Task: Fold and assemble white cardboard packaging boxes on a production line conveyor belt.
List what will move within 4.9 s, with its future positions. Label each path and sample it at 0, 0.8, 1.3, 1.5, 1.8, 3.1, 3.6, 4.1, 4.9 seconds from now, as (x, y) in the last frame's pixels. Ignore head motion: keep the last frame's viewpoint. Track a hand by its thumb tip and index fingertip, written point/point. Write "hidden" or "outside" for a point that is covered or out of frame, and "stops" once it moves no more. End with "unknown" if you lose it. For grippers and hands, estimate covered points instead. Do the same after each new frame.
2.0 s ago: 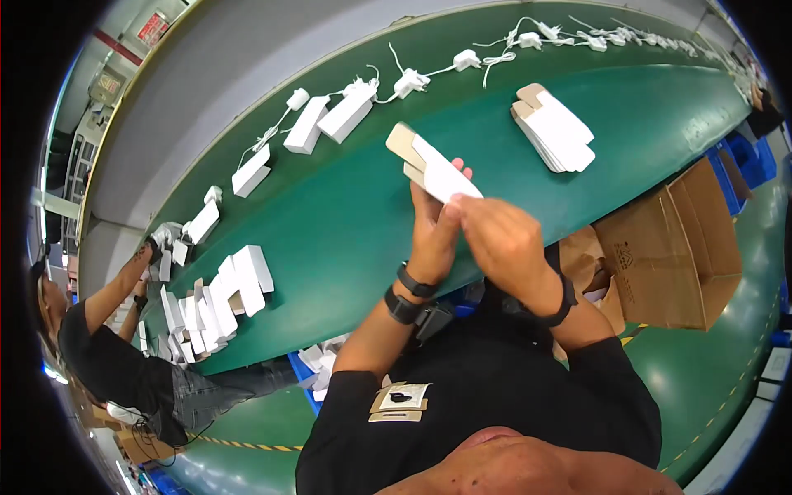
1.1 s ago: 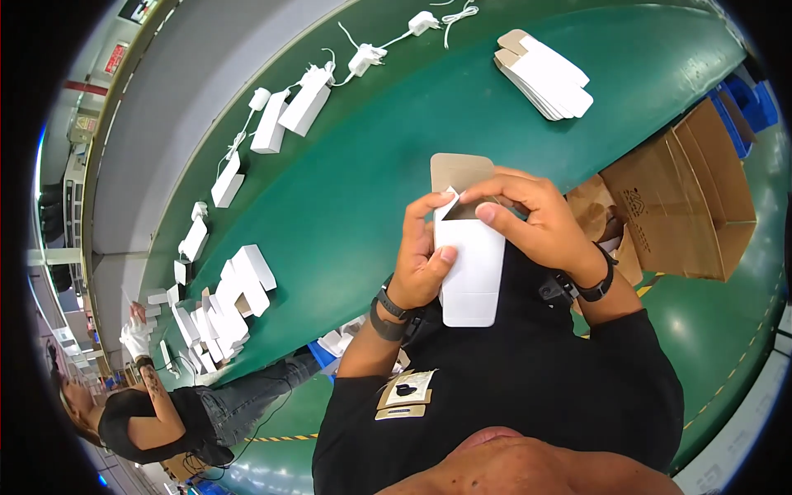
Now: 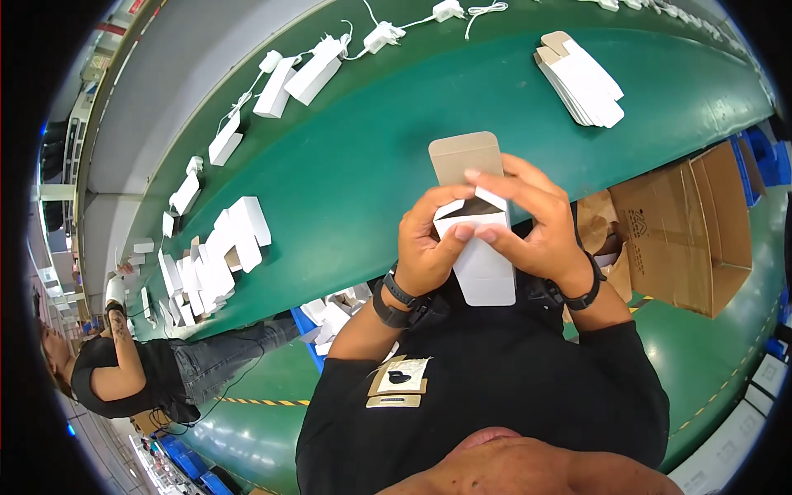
white cardboard box: (476, 238) (502, 216) (517, 201) (517, 200) (515, 181) (430, 8) stops
white cardboard box: (584, 75) (584, 75) (584, 75) (584, 75) (584, 75) (597, 57) (617, 55) (647, 50) (662, 79)
left hand: (465, 229)/(465, 192) (492, 211)/(450, 172) (522, 231)/(470, 173) (521, 230)/(479, 171) (503, 190)/(489, 159) (530, 147)/(535, 143) unknown
right hand: (484, 226)/(480, 178) (510, 204)/(511, 188) (528, 194)/(524, 175) (530, 197)/(524, 178) (527, 188)/(518, 162) (590, 87)/(598, 70) (610, 77)/(608, 68) (634, 78)/(634, 72) (640, 117)/(642, 94)

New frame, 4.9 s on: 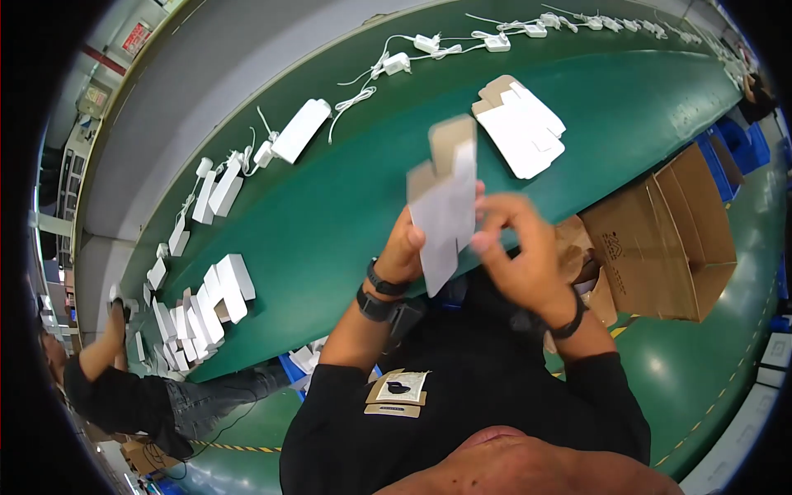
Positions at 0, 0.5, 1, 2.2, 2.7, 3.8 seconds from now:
white cardboard box: (445, 208) (365, 299) (339, 299) (457, 227) (344, 107) (366, 83)
white cardboard box: (520, 131) (520, 131) (520, 131) (520, 131) (560, 104) (506, 209)
left hand: (418, 226)/(460, 176) (388, 277)/(375, 225) (367, 286)/(338, 240) (427, 226)/(420, 198) (315, 117)/(300, 118) (494, 266)/(489, 186)
right hand: (469, 234)/(473, 205) (416, 261)/(409, 230) (387, 266)/(379, 254) (475, 226)/(465, 202) (561, 139)/(562, 120) (529, 196)/(531, 162)

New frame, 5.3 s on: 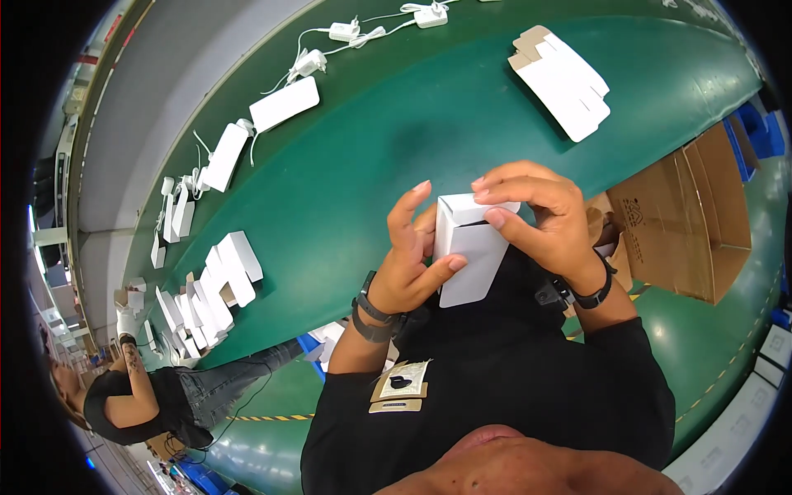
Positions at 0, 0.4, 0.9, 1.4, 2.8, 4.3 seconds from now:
white cardboard box: (471, 247) (472, 239) (382, 104) (356, 50) stops
white cardboard box: (561, 85) (561, 85) (567, 65) (497, 81) (566, 186) (565, 118)
left hand: (463, 257)/(419, 177) (455, 244)/(433, 175) (355, 94)/(344, 87) (466, 118)/(439, 84) (528, 200)/(476, 124) (519, 90)/(516, 71)
right hand: (495, 212)/(484, 203) (491, 220)/(477, 201) (557, 109)/(568, 79) (539, 133)/(534, 112) (561, 165)/(554, 161) (590, 104)/(586, 78)

